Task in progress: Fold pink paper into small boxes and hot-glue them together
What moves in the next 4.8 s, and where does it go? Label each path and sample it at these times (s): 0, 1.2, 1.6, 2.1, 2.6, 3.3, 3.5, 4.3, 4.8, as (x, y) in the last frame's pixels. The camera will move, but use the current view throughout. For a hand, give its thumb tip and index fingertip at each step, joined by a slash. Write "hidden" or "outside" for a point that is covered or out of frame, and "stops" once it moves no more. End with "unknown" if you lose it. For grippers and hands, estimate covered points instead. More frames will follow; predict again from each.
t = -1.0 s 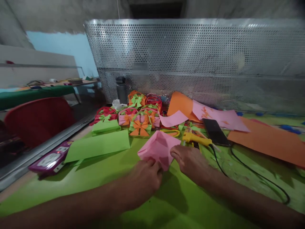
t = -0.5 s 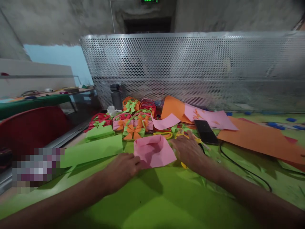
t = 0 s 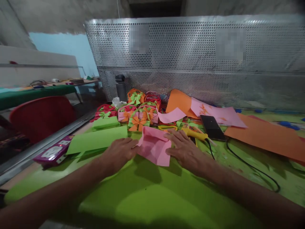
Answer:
folded pink paper box: (154, 146) (148, 145) (148, 145) (148, 145) (147, 145) (147, 145) (148, 145) (145, 144) (153, 143)
left hand: (134, 152)/(140, 152) (148, 174)/(148, 175) (149, 173)/(145, 172) (148, 171)/(146, 170) (150, 176)/(148, 171) (149, 177)/(148, 172) (148, 178)/(144, 182) (156, 192)/(152, 165) (148, 180)/(148, 172)
right hand: (173, 153)/(169, 155) (156, 149)/(158, 155) (151, 152)/(155, 155) (150, 152)/(156, 155) (157, 153)/(159, 157) (151, 153)/(157, 156) (152, 154)/(157, 158) (155, 150)/(148, 148) (161, 169)/(158, 169)

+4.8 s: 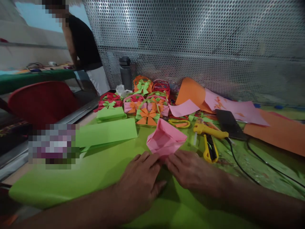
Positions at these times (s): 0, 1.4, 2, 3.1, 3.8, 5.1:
left hand: (162, 180)/(162, 170) (155, 180)/(160, 175) (153, 182)/(159, 174) (163, 201)/(162, 170) (161, 199)/(162, 167) (161, 198)/(166, 166)
right hand: (176, 168)/(172, 167) (164, 163)/(165, 168) (168, 162)/(172, 169) (169, 161)/(169, 166) (183, 181)/(168, 168) (186, 182)/(172, 172)

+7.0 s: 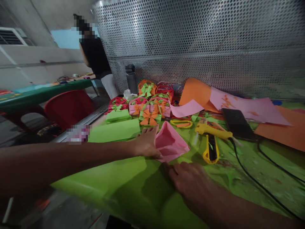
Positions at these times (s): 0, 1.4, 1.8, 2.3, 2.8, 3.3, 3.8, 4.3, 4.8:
folded pink paper box: (171, 142) (168, 143) (169, 142) (167, 141) (163, 142) (166, 141) (169, 140) (174, 115) (173, 121)
left hand: (165, 159)/(161, 128) (162, 190)/(164, 163) (161, 187)/(164, 164) (160, 182)/(163, 163) (158, 180)/(159, 166) (155, 155)/(156, 138) (160, 151)/(163, 152) (177, 129)/(175, 115) (168, 125)/(150, 125)
right hand: (182, 182)/(167, 173) (181, 181)/(169, 170) (182, 187)/(172, 176) (179, 184)/(166, 168) (184, 185)/(173, 177) (175, 158)/(171, 160) (175, 149)/(170, 151) (180, 117)/(175, 120) (179, 115)/(179, 119)

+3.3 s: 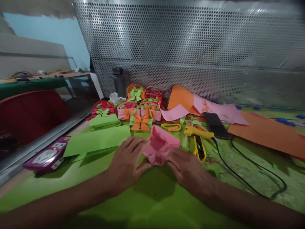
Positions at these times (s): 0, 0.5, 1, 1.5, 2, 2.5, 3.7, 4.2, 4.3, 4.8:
folded pink paper box: (161, 146) (163, 144) (168, 120) (168, 125) (166, 128) (161, 125) (159, 129) (158, 128) stops
left hand: (150, 161)/(150, 143) (155, 156)/(158, 157) (172, 133)/(169, 120) (163, 129)/(146, 131) (165, 124)/(155, 134) (161, 120)/(156, 128) (163, 127)/(160, 128) (163, 125)/(162, 123) (162, 126)/(161, 122) (159, 123)/(158, 121)
right hand: (170, 161)/(166, 164) (169, 153)/(164, 155) (173, 121)/(170, 124) (173, 119)/(174, 124) (172, 122)/(169, 125) (174, 118)/(172, 115) (165, 130)/(163, 125) (168, 128)/(166, 115) (168, 128)/(166, 116) (171, 125)/(167, 121)

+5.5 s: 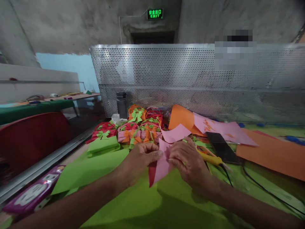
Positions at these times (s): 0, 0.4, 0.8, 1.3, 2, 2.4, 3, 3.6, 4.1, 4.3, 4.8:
folded pink paper box: (161, 163) (161, 165) (161, 168) (166, 159) (168, 155) (166, 157) (166, 161) stops
left hand: (166, 153)/(160, 157) (169, 159)/(161, 157) (166, 155)/(163, 149) (164, 155)/(164, 144) (160, 154)/(164, 151) (160, 153)/(165, 153) (164, 155)/(167, 157) (166, 157)/(169, 160) (165, 159)/(172, 156) (168, 162)/(170, 156) (166, 157)/(168, 161)
right hand: (169, 157)/(172, 163) (165, 166)/(163, 156) (166, 166)/(165, 154) (163, 166)/(175, 177) (164, 166)/(168, 175) (166, 163)/(166, 168) (171, 156)/(168, 156) (174, 157)/(170, 161) (173, 154)/(172, 159) (173, 155)/(172, 160) (171, 157)/(170, 160)

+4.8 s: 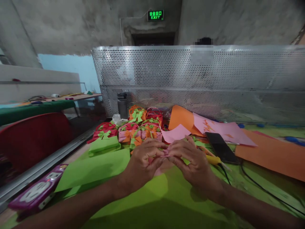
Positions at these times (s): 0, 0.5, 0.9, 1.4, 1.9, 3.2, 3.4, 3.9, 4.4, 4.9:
folded pink paper box: (164, 162) (166, 161) (166, 160) (163, 154) (166, 155) (165, 172) (166, 165) (163, 144) (159, 143) (157, 143)
yellow hot glue gun: (212, 159) (212, 159) (212, 159) (212, 159) (212, 159) (212, 159) (212, 159) (199, 153) (197, 142) (194, 121)
left hand: (166, 156)/(168, 159) (165, 158)/(169, 160) (164, 157)/(168, 161) (165, 159)/(167, 161) (164, 159)/(170, 160) (169, 158)/(173, 161) (167, 151)/(171, 154) (164, 135)/(168, 135) (161, 136)/(164, 137) (157, 135)/(161, 134)
right hand: (170, 156)/(169, 159) (170, 157)/(170, 162) (170, 156)/(170, 162) (167, 157)/(168, 162) (171, 159)/(169, 161) (175, 157)/(176, 163) (182, 147)/(184, 154) (206, 159)/(202, 151) (200, 145)/(196, 139) (193, 137)/(195, 143)

